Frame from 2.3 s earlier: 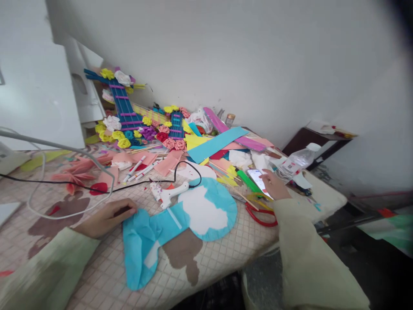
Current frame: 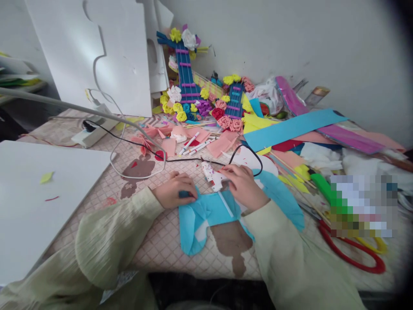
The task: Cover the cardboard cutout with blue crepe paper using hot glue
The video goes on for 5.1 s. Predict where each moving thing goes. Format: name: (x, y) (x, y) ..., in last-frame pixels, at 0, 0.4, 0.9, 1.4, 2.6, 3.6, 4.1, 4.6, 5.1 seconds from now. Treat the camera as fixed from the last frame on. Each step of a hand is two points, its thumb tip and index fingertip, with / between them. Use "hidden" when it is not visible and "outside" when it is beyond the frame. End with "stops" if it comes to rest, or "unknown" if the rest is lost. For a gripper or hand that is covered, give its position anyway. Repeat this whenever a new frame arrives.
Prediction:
white hot glue gun: (216, 178) (216, 177) (237, 184) (245, 203) (233, 207) (233, 206) (233, 206) (234, 206) (229, 210)
left hand: (198, 201)/(196, 202) (198, 206)/(196, 203) (196, 198)/(196, 199) (194, 193)/(196, 196) (193, 196)/(193, 199) stops
right hand: (232, 182)/(217, 171) (230, 181)/(219, 167) (239, 186)/(230, 173) (244, 197)/(234, 197) (233, 200)/(231, 204) (229, 203)/(231, 203) (229, 203)/(232, 204) (230, 203)/(233, 205) (230, 202)/(236, 208)

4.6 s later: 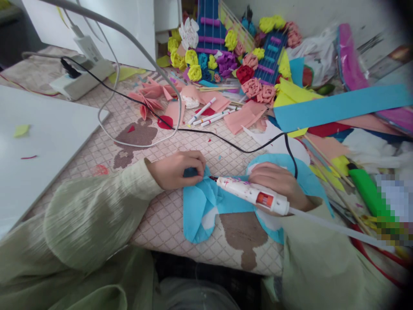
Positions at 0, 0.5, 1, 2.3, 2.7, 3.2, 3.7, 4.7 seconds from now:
white hot glue gun: (252, 195) (246, 198) (281, 192) (235, 149) stops
thin wooden stick: hidden hidden hidden hidden (332, 187) (297, 191) (233, 183) (235, 186)
cardboard cutout with blue crepe paper: (234, 204) (232, 203) (237, 196) (238, 195) (238, 195) (239, 196) (235, 197) (234, 197)
left hand: (201, 178)/(202, 181) (203, 179)/(202, 182) (206, 173)/(206, 178) (202, 175)/(203, 180) (201, 170)/(204, 177) (201, 172)/(205, 176) (200, 173)/(204, 173) (201, 177)/(203, 175)
right hand: (250, 192)/(253, 194) (253, 191)/(258, 199) (278, 192)/(280, 192) (265, 153)/(253, 137) (342, 193)/(336, 194) (326, 204)/(311, 199) (258, 187)/(248, 186) (259, 190)/(250, 190)

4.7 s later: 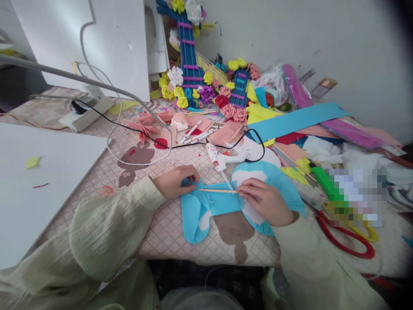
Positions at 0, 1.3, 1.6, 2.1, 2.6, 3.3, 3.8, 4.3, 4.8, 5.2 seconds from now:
thin wooden stick: (223, 191) (225, 186) (225, 193) (223, 190) (222, 194) (218, 195) (220, 192) (222, 193) (304, 197) (316, 190)
left hand: (195, 186)/(197, 184) (195, 186)/(196, 185) (195, 187)/(196, 184) (195, 187)/(196, 185) (195, 187)/(196, 184) (193, 184)/(197, 183) (193, 186)/(196, 184) (193, 185)/(196, 183) (194, 184)/(197, 184) (192, 177)/(196, 177)
right hand: (242, 191)/(235, 193) (243, 191)/(238, 191) (243, 194)/(237, 195) (243, 195)/(237, 195) (243, 196)/(236, 198) (238, 197)/(231, 198) (240, 198)/(234, 198) (242, 198)/(235, 199) (313, 201)/(310, 197) (324, 193)/(319, 185)

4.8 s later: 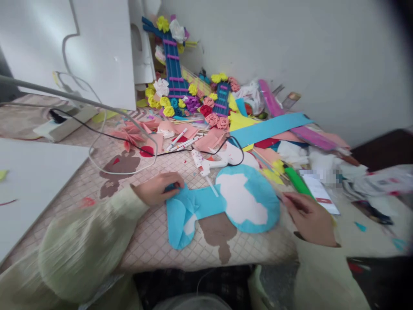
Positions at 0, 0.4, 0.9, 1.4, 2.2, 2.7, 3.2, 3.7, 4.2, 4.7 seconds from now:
white hot glue gun: (205, 164) (205, 164) (205, 164) (205, 164) (202, 165) (222, 157) (232, 174) (242, 192) (241, 193) (233, 206)
thin wooden stick: (277, 195) (287, 188) hidden hidden hidden hidden hidden hidden hidden hidden
left hand: (179, 190)/(182, 190) (177, 183)/(181, 183) (184, 219)/(191, 212) (185, 225)/(194, 215) (183, 223)/(195, 216) (187, 218)/(193, 216) (195, 217)/(192, 210) (192, 212)/(193, 210) (195, 206)/(193, 208) (191, 206)/(191, 209)
right hand: (284, 198)/(282, 195) (293, 191)/(290, 184) (202, 205)/(191, 193) (203, 223)/(193, 212) (213, 168)/(206, 159) (223, 164)/(219, 160) unknown

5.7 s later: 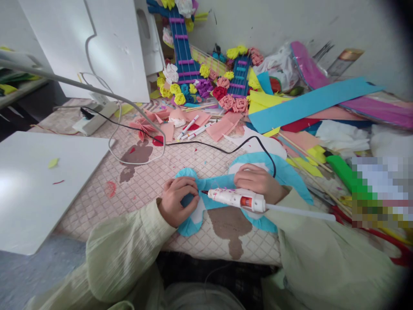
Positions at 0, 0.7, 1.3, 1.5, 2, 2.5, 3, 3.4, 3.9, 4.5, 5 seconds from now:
white hot glue gun: (237, 199) (236, 198) (237, 196) (236, 196) (230, 195) (248, 177) (241, 140) (223, 148) (222, 152) stops
thin wooden stick: hidden hidden hidden hidden hidden hidden hidden hidden (301, 149) (330, 182) (224, 181)
right hand: (237, 189)/(242, 195) (238, 188)/(243, 194) (241, 189)/(248, 193) (242, 190)/(248, 193) (239, 193)/(246, 195) (251, 179)/(256, 183) (246, 141)/(239, 136) (233, 148)/(222, 140) (296, 155)/(286, 155) (340, 191)/(331, 185) (248, 182)/(239, 183)

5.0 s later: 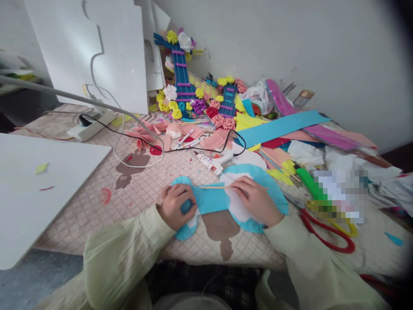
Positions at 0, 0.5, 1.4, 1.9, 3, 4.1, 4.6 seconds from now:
thin wooden stick: (216, 188) (219, 190) (219, 200) (221, 198) (219, 195) (221, 203) (222, 202)
right hand: (236, 189)/(229, 189) (238, 192)/(230, 192) (238, 197)/(232, 199) (240, 197)/(233, 198) (234, 195)/(228, 197) (240, 202)/(233, 204) (242, 205)/(231, 205)

